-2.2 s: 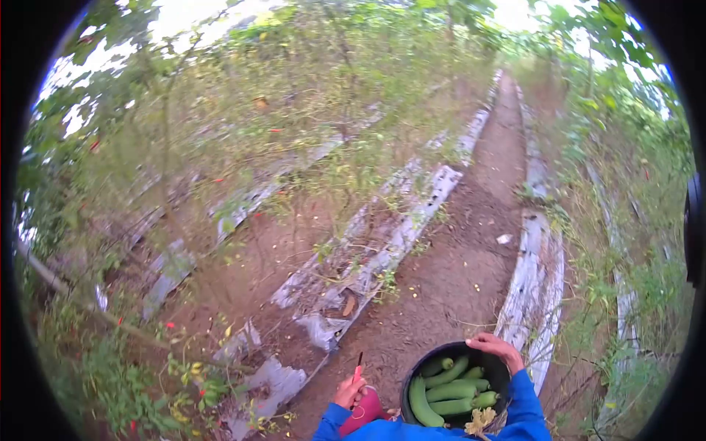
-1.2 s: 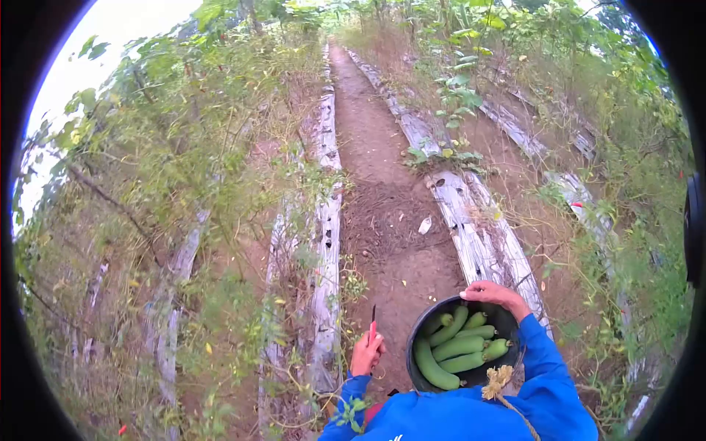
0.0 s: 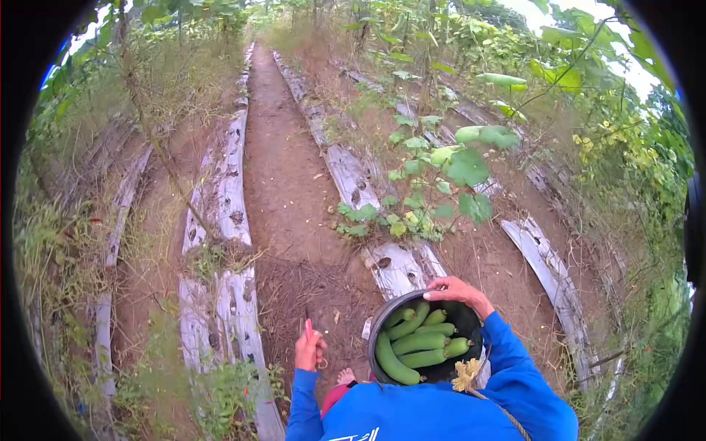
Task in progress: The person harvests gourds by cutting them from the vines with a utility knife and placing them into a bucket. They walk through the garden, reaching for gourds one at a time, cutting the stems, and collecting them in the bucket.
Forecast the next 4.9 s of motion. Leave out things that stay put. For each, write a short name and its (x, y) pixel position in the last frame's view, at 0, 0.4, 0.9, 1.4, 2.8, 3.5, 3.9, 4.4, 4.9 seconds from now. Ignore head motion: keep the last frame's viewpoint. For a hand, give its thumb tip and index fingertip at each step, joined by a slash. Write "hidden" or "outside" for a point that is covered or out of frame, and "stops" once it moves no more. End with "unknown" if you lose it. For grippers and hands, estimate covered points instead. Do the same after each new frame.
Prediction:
red utility knife: (309, 329) (313, 241) (295, 183) (281, 128) (357, 51) (408, 28) (428, 14) (439, 13) (418, 30)
black bucket: (427, 342) (404, 255) (373, 182) (348, 147) (363, 108) (384, 102) stops
long green gourd: hidden hidden hidden (449, 28) (449, 28) (449, 28) (445, 29) (439, 29) (430, 33)
left hand: (316, 333)/(319, 337) (318, 245)/(321, 250) (300, 185)/(302, 188) (285, 129)/(285, 133) (355, 52)/(354, 52) (406, 30)/(404, 30) (425, 16)/(425, 16) (436, 14)/(436, 14) (416, 31)/(414, 33)
right hand: (426, 297)/(428, 295) (397, 213)/(401, 219) (364, 152)/(367, 159) (352, 121)/(356, 127) (382, 95)/(386, 102) (429, 26)/(442, 31) (434, 23)/(447, 26) (431, 23)/(440, 26) (422, 28)/(430, 33)

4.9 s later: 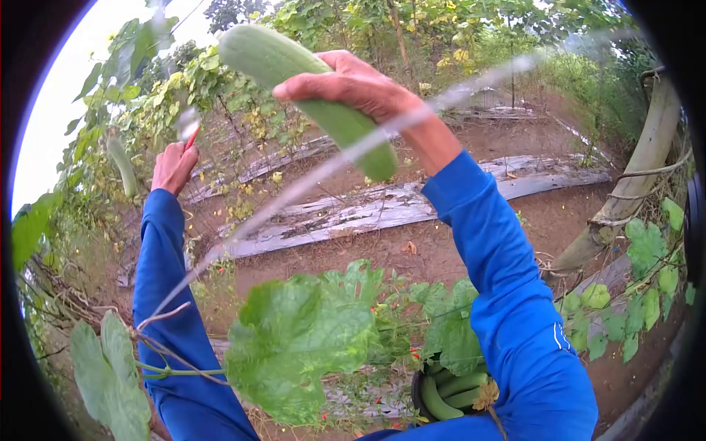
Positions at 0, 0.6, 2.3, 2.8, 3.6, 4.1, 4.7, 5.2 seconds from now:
red utility knife: (191, 139) (197, 391) outside hidden hidden hidden hidden hidden
black bucket: (452, 391) (452, 391) outside outside outside hidden hidden hidden
long green gourd: (312, 97) (445, 305) hidden outside stops
left hand: (191, 149)/(188, 158) (208, 398)/(214, 403) outside unknown
right hand: (287, 98)/(297, 96) (420, 363)/(416, 288) outside outside outside unknown

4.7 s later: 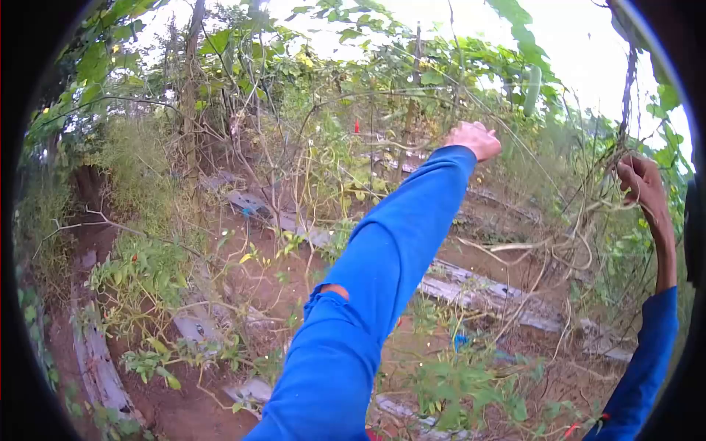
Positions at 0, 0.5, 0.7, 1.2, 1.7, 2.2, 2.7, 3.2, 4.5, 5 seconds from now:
red utility knife: (454, 136) (469, 114) (463, 122) (436, 122) (498, 100) (518, 93) (528, 84) (471, 170) (476, 148) (392, 119)
long green gourd: (533, 90) (533, 90) (533, 90) (531, 91) (533, 103) (536, 113) (540, 115) (575, 115) (547, 202) (620, 323)
left hand: (494, 130)/(474, 135) (472, 110)/(469, 125) (462, 120)/(463, 132) (433, 123)/(437, 134) (496, 101)/(497, 111) (516, 94)/(517, 105) (526, 84)/(531, 95) (470, 174)/(466, 181) (473, 146)/(458, 154) (378, 121)/(374, 131)
right hand: (620, 165)/(621, 173) (554, 109)/(560, 114) (530, 101)/(540, 111) (522, 88)/(531, 98) (524, 103)/(526, 107) (527, 112)/(529, 116) (532, 113)/(532, 117) (557, 110)/(552, 109) (574, 190)/(560, 185) unknown

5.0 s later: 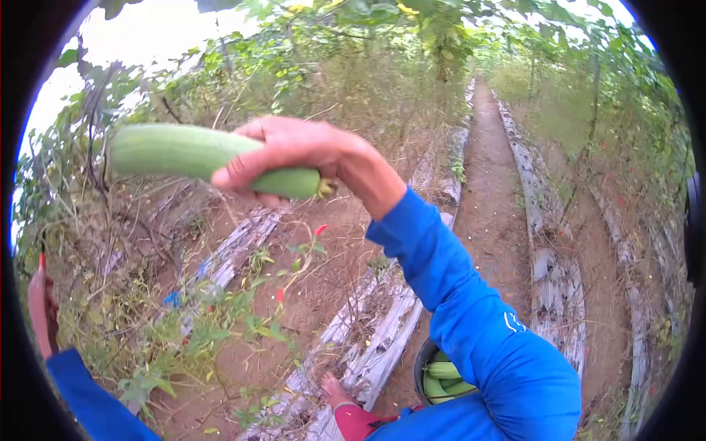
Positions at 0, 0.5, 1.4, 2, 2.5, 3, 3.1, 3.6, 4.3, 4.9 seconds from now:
red utility knife: (42, 262) hidden hidden hidden (472, 307) (507, 256) (508, 238) (511, 213) (496, 183) (480, 147)
black bucket: (450, 373) (450, 373) (450, 373) (450, 373) (539, 437) (564, 343) (567, 326) (564, 276) (549, 232) (531, 183)
long green gourd: (215, 158) (527, 315) outside (509, 238) stops
left hand: (39, 273)/(44, 280) (293, 364)/(287, 349) (398, 295)/(394, 283) (502, 264)/(494, 253) (488, 313)/(486, 321) (510, 250)/(509, 258) (511, 234)/(510, 241) (512, 212)/(510, 216) (499, 184)/(498, 188) (482, 147)/(483, 149)
right hand: (221, 192)/(226, 185) (553, 342)/(549, 326) outside/(530, 437) outside (590, 415)/(579, 419) (610, 321)/(604, 323) (611, 302)/(605, 303) (592, 248)/(587, 250) (561, 201)/(557, 207) (537, 155)/(535, 162)

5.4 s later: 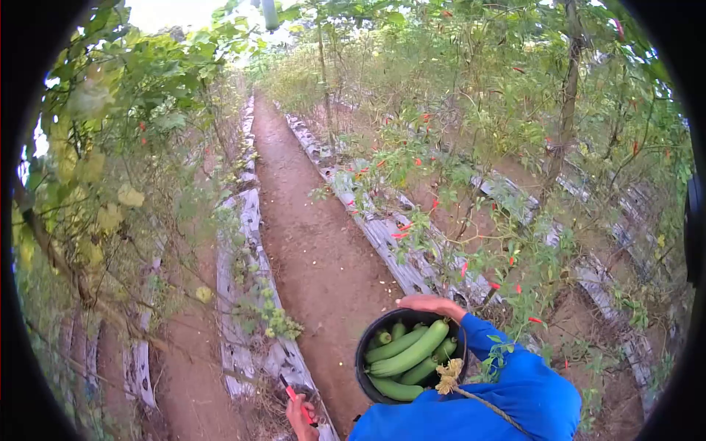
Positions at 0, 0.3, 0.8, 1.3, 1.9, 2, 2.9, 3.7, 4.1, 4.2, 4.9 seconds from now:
red utility knife: (297, 401) (274, 347) (242, 267) (208, 167) (240, 30) (247, 20) hidden (294, 248) (288, 229) (286, 227) (280, 175)
black bucket: (410, 356) (389, 332) (376, 296) (391, 235) stops
long green gourd: (269, 12) (269, 12) (269, 12) (269, 12) (283, 16) (287, 18) (295, 38) (367, 198) (356, 198) (353, 194) (336, 171)
left hand: (297, 396)/(302, 397) (273, 344)/(278, 347) (242, 265)/(246, 269) (207, 170)/(212, 174) (241, 32)/(232, 39) (249, 23)/(238, 29) (227, 51)/(221, 50) (292, 246)/(301, 253) (289, 227)/(296, 233) (288, 222)/(293, 228) (280, 173)/(282, 179)
right hand: (406, 311)/(395, 311) (367, 267)/(363, 273) (323, 215)/(331, 218) (277, 52)/(286, 50) (278, 16)/(274, 16) (284, 19)/(279, 20) (300, 55)/(289, 56) (374, 187)/(372, 192) (360, 194)/(361, 194) (355, 191)/(358, 190) (334, 171)/(342, 169)

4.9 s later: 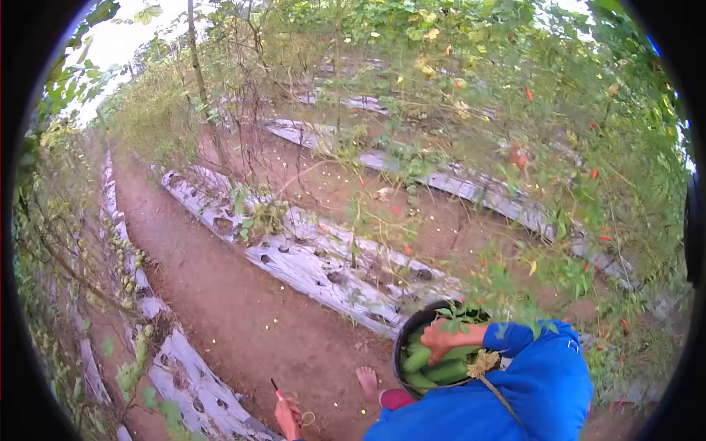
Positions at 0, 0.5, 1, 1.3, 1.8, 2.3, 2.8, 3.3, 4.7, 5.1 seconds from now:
red utility knife: (281, 399) (259, 366) (200, 331) (163, 289) (148, 298) (136, 273) (110, 243) (106, 237) (94, 117) hidden
black bucket: (443, 351) (443, 351) (443, 351) (443, 351) (261, 245) (210, 221) (170, 211) (157, 210) (142, 173) (142, 173)
long green gourd: (426, 355) (377, 315) (282, 286) (237, 264) (256, 241) stops
left hand: (278, 397)/(291, 402) (257, 365)/(270, 371) (196, 327)/(206, 334) (161, 286)/(169, 292) (145, 295)/(155, 300) (133, 271)/(142, 274) (108, 240)/(115, 243) (105, 235)/(110, 237) (94, 119)/(93, 120) (96, 113)/(94, 114)
right hand: (431, 361)/(430, 343) (379, 321)/(383, 300) (270, 290)/(294, 277) (226, 263)/(248, 254) (185, 207)/(196, 205) (145, 191)/(150, 191) (115, 186)/(117, 188) (107, 188)/(109, 189) (100, 118)/(102, 115) (101, 120)/(102, 118)

